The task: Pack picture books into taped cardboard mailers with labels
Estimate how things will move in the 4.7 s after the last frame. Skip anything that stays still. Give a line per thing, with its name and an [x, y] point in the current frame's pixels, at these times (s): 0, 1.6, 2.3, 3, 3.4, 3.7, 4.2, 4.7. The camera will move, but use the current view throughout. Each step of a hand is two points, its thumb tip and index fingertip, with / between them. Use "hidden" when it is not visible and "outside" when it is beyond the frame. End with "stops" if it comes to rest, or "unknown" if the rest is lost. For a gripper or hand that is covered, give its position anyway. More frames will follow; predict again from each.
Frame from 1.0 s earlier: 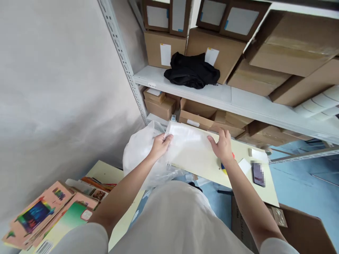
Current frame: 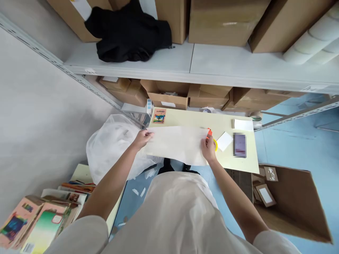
small pink picture book: [159, 116] [159, 116] [159, 119] [182, 144] [184, 144] [184, 144] [183, 143] [180, 142]
white foam wrapping sheet: [176, 144] [169, 146] [169, 146] [169, 146] [169, 146] [170, 145] [168, 144] [167, 144]
left hand: [155, 134]/[154, 133] [162, 135]/[161, 129] [159, 123]/[159, 122] [176, 149]/[177, 142] [180, 155]/[180, 144] [179, 159]/[181, 146] stops
right hand: [203, 140]/[202, 137] [174, 137]/[174, 133] unknown

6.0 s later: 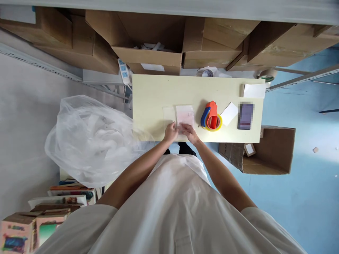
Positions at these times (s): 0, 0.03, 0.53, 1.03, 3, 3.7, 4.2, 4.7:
small pink picture book: [185, 120] [185, 120] [186, 121] [175, 119] [144, 90] stops
white foam wrapping sheet: [180, 120] [180, 120] [181, 121] [175, 117] [144, 89] stops
left hand: [178, 129]/[180, 125] [178, 129]/[179, 125] [181, 131]/[180, 124] [170, 117]/[177, 122] [141, 105]/[142, 104] [148, 145]/[147, 139] [136, 221]/[136, 212] outside
right hand: [182, 132]/[180, 126] [182, 132]/[180, 126] [189, 131]/[191, 125] [172, 131]/[175, 123] [156, 111]/[160, 104] [174, 140]/[173, 135] [139, 180]/[139, 174] [115, 253]/[113, 253]

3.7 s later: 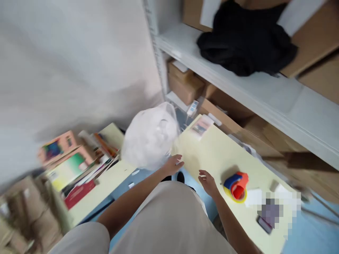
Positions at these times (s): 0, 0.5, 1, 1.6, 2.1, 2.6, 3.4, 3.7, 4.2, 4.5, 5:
small cardboard mailer box: [12, 220] [12, 220] [12, 220] [28, 228] [22, 245] [36, 250] [190, 188] [208, 182] [212, 166] [213, 160] [208, 161]
left hand: [185, 163]/[184, 158] [126, 219]/[126, 211] outside outside outside outside [164, 192]/[162, 171] [199, 180]/[199, 178] [208, 155]/[205, 158] [206, 149]/[204, 151] [212, 151]/[209, 153]
right hand: [201, 176]/[200, 172] [161, 183]/[160, 179] [69, 239]/[65, 236] [9, 236]/[21, 225] outside outside/[28, 225] [223, 209]/[223, 202] [239, 200]/[239, 197] [232, 173]/[252, 174] [228, 178]/[248, 173] [220, 174]/[229, 161]

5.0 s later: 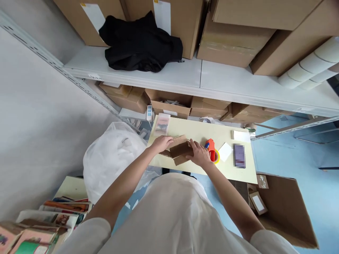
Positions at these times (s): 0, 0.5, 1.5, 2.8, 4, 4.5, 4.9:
small cardboard mailer box: [179, 150] [180, 154] [183, 152] [183, 146] [186, 144] [184, 143] [181, 145]
orange and blue tape dispenser: [212, 150] [212, 150] [212, 150] [212, 150] [212, 150] [209, 148] [192, 139]
left hand: [172, 141]/[172, 143] [168, 151]/[161, 141] [168, 150]/[174, 140] [171, 150]/[164, 136] [178, 153]/[181, 143] stops
right hand: [188, 153]/[190, 140] [198, 150]/[199, 150] [201, 150]/[202, 147] [196, 151]/[198, 134] [194, 151]/[196, 142] [208, 153]/[209, 154] [199, 133]/[204, 142]

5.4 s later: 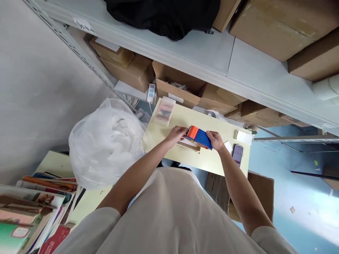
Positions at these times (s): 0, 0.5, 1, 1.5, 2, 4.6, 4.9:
small cardboard mailer box: [188, 143] [188, 143] [188, 143] [187, 137] [194, 135] [195, 149] [187, 144]
orange and blue tape dispenser: [200, 137] [202, 144] [197, 145] [198, 142] [202, 144] [216, 155] [216, 155]
left hand: [187, 129]/[188, 130] [173, 131]/[170, 135] [170, 135]/[168, 138] [171, 131]/[168, 123] [176, 145]/[183, 126] [178, 135]/[176, 131] unknown
right hand: [206, 131]/[211, 140] [206, 138]/[211, 147] [201, 142]/[204, 147] [204, 138]/[207, 145] [207, 140]/[210, 147] [198, 146]/[199, 140] [196, 144]/[196, 142]

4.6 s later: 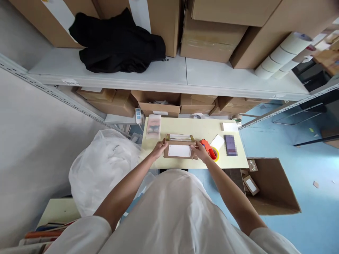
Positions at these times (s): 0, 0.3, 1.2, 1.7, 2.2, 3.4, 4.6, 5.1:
small pink picture book: [154, 128] [154, 128] [154, 128] [154, 128] [154, 128] [154, 128] [166, 126] [179, 143]
white foam wrapping sheet: [154, 126] [154, 126] [154, 126] [154, 126] [154, 126] [154, 126] [167, 125] [180, 143]
right hand: [189, 146]/[190, 141] [187, 145]/[188, 144] [195, 150]/[198, 141] [189, 146]/[186, 139] [192, 143]/[188, 144] [188, 154]/[194, 140] [186, 152]/[191, 140] [186, 153]/[190, 140]

